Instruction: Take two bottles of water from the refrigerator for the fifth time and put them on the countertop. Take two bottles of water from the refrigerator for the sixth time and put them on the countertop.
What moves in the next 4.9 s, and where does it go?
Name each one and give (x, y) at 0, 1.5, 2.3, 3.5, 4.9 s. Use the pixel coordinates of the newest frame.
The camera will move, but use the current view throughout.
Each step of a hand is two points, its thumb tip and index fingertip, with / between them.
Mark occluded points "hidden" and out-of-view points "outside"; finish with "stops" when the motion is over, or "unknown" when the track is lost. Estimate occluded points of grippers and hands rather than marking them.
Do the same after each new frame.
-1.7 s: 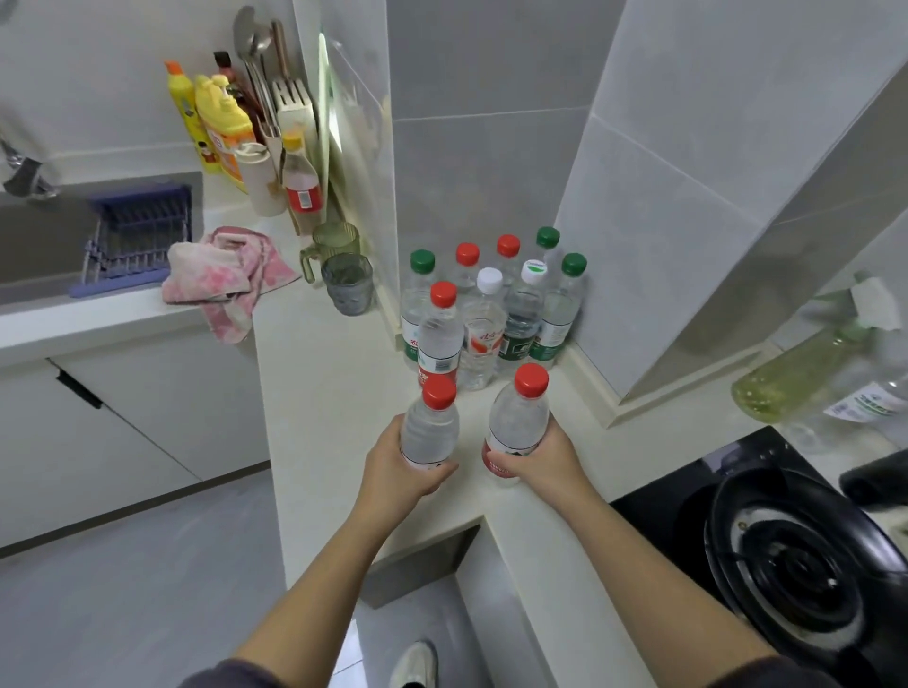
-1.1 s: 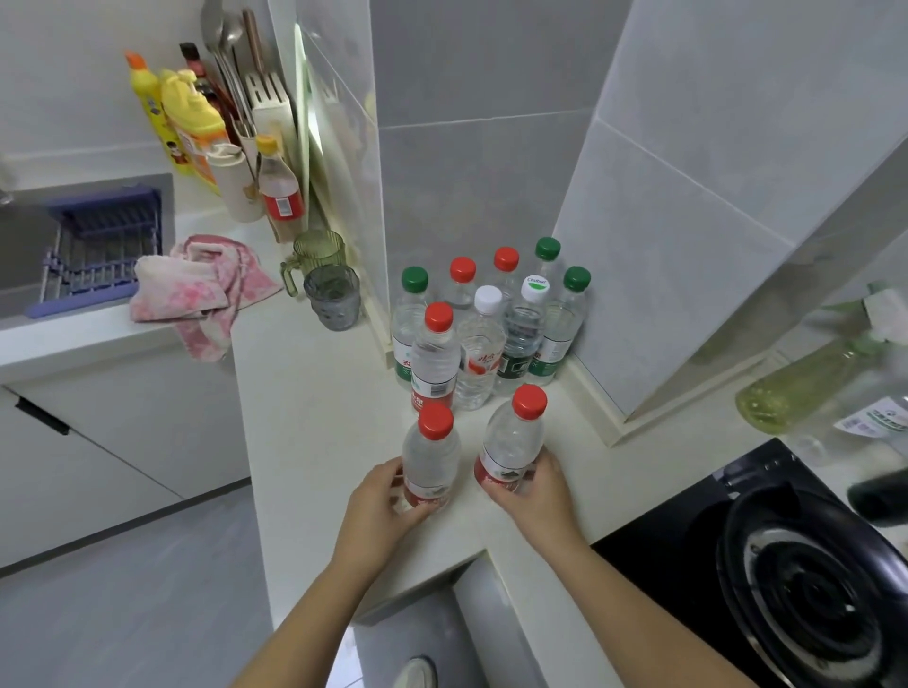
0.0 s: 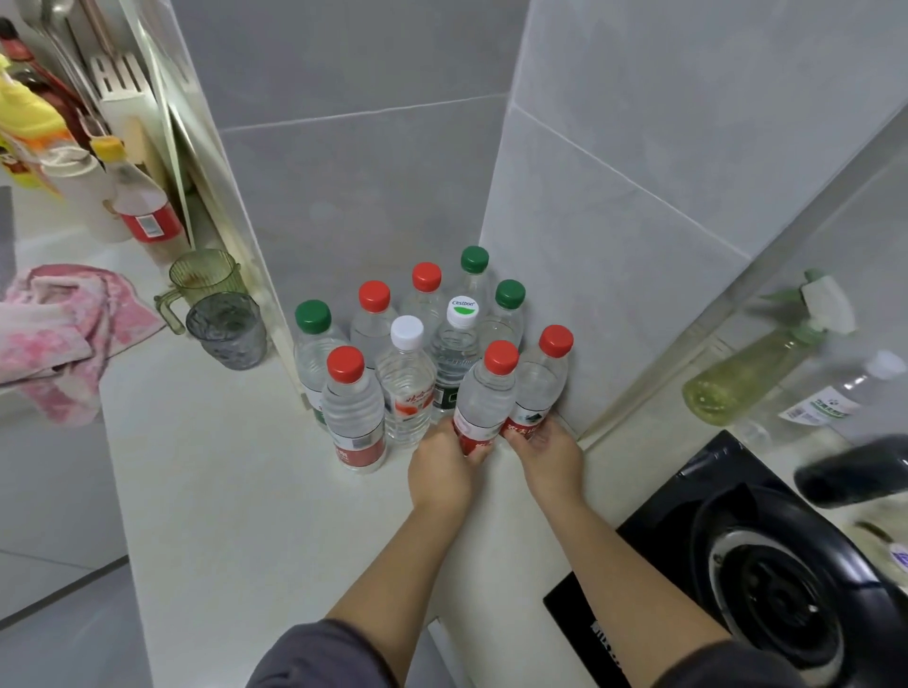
left hand: (490, 438)/(460, 428) (483, 441)/(451, 435) (410, 579)/(344, 502) unknown
right hand: (503, 432)/(519, 427) (505, 428)/(514, 406) (470, 564)/(493, 482) unknown

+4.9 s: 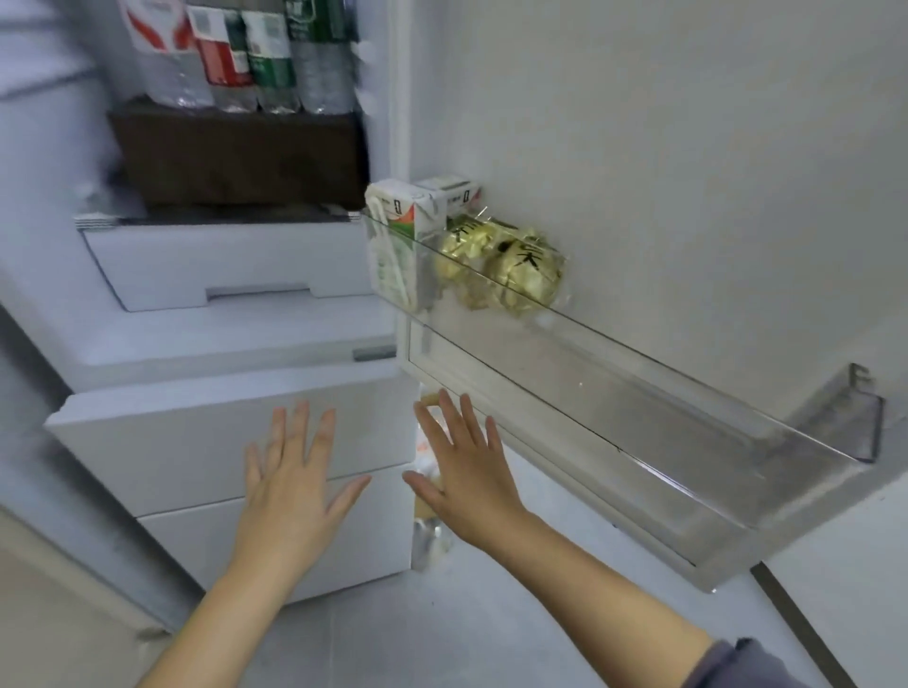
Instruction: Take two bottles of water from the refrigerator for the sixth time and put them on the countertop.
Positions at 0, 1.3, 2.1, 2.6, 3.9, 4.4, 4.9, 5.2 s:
small red-capped water bottle: (224, 50) (224, 50) (229, 26) (179, 30) (184, 43) (190, 40) (190, 55) (202, 178)
small green-capped water bottle: (271, 50) (271, 50) (271, 50) (271, 50) (275, 36) (289, 52) (274, 66) (298, 185)
left hand: (370, 469)/(323, 406) (230, 152)/(208, 109) outside outside outside outside (179, 57)/(144, 25) (194, 182)/(160, 154)
right hand: (406, 466)/(420, 398) (297, 171)/(290, 105) (306, 178)/(289, 106) (302, 175)/(288, 108) outside (220, 13)/outside (204, 67)/(236, 37) (234, 192)/(261, 161)

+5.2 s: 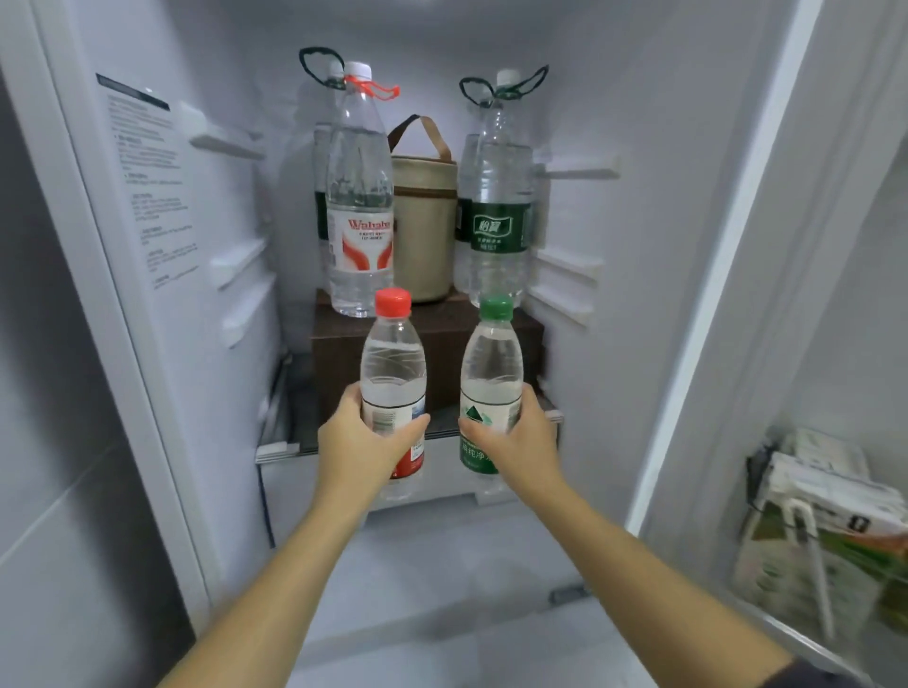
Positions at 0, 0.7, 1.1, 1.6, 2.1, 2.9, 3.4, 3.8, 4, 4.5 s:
small red-capped water bottle: (393, 393) (394, 487) (392, 488) (389, 505) (392, 515) (394, 514) (432, 530) (536, 610) outside hidden
small green-capped water bottle: (490, 392) (475, 473) (470, 472) (481, 486) (489, 501) (493, 504) (536, 535) (670, 663) outside hidden
left hand: (424, 420)/(392, 392) (421, 519)/(391, 493) (416, 512)/(385, 485) (422, 542)/(388, 499) (425, 564)/(387, 492) (425, 562)/(391, 485) (464, 577)/(439, 530) outside/(551, 628) outside unknown
right hand: (458, 422)/(487, 387) (450, 506)/(475, 475) (445, 502)/(471, 472) (452, 519)/(475, 479) (453, 547)/(483, 486) (452, 543)/(495, 479) (493, 573)/(520, 529) outside/(639, 666) outside unknown

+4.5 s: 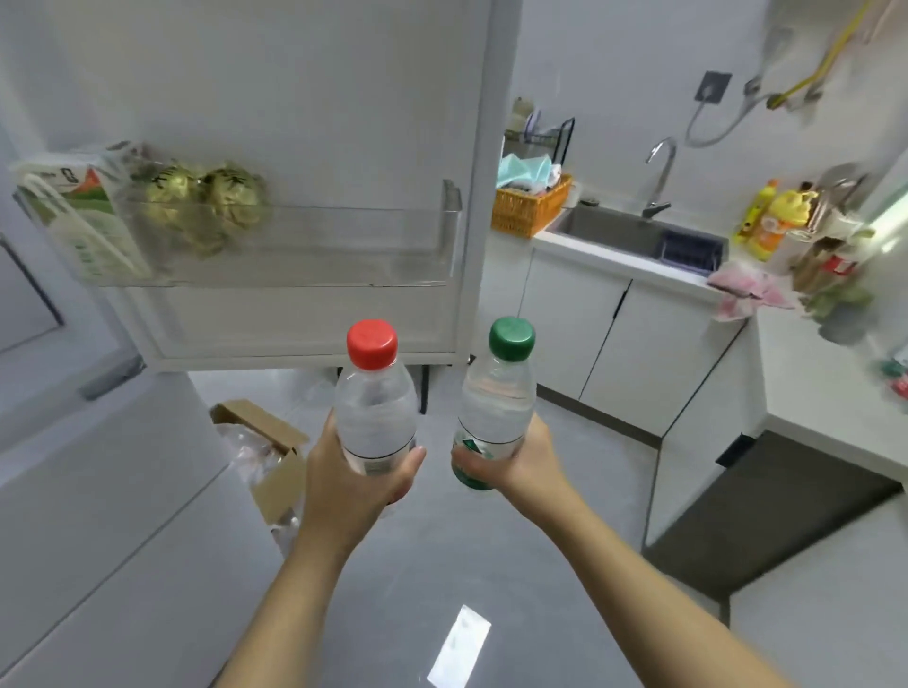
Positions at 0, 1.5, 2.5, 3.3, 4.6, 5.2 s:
small red-capped water bottle: (376, 411) (772, 287) (892, 343) (859, 351) outside outside
small green-capped water bottle: (495, 404) (820, 346) outside outside outside outside
left hand: (427, 456)/(392, 422) (770, 339)/(759, 310) (895, 379)/(881, 348) (864, 382)/(851, 353) outside/(902, 398) outside
right hand: (454, 455)/(478, 416) (779, 351)/(802, 337) outside (889, 396)/outside outside outside

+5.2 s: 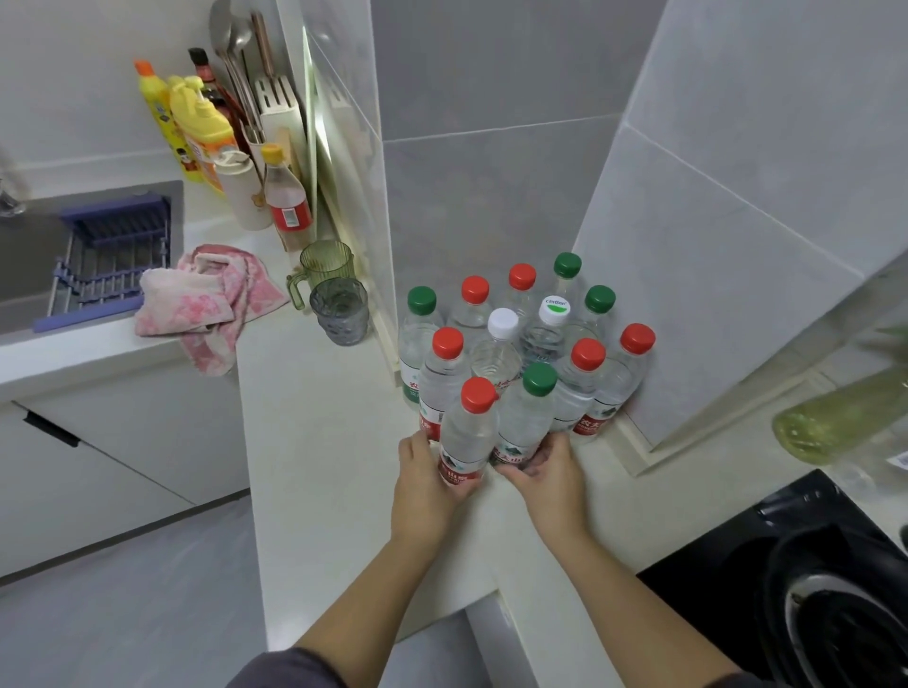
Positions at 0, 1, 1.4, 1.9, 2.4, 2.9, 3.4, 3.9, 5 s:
small green-capped water bottle: (524, 417) (523, 413) (527, 412) (532, 409) (537, 402) (533, 409) (526, 410) (517, 412) hidden
left hand: (485, 476)/(439, 434) (468, 469)/(423, 359) (460, 473)/(416, 368) (419, 376)/(426, 360) (418, 375)/(423, 356) (418, 381)/(426, 369) (417, 382)/(431, 379) (384, 477)/(358, 442) unknown
right hand: (495, 469)/(530, 446) (469, 478)/(570, 436) (491, 473)/(567, 432) (553, 428)/(595, 423) (553, 424)/(598, 425) (580, 424)/(610, 421) (584, 417)/(611, 412) (513, 473)/(546, 438) unknown

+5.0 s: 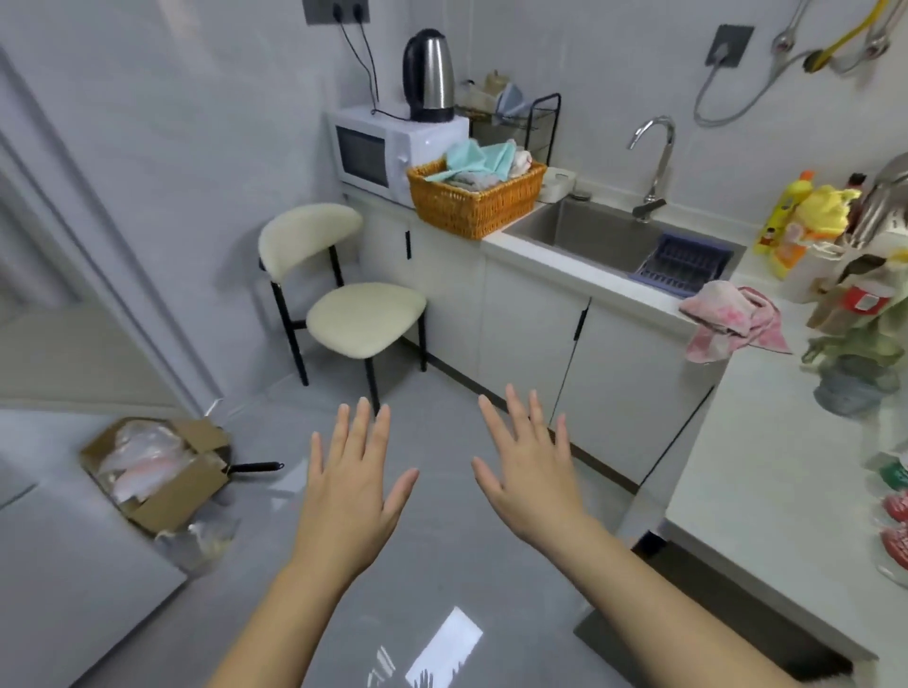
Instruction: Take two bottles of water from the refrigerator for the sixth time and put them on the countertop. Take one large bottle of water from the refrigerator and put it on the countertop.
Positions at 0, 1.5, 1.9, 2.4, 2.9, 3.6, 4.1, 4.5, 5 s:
left hand: (412, 465)/(381, 400) outside outside outside outside outside outside outside outside
right hand: (474, 451)/(487, 389) outside outside outside outside outside outside outside outside

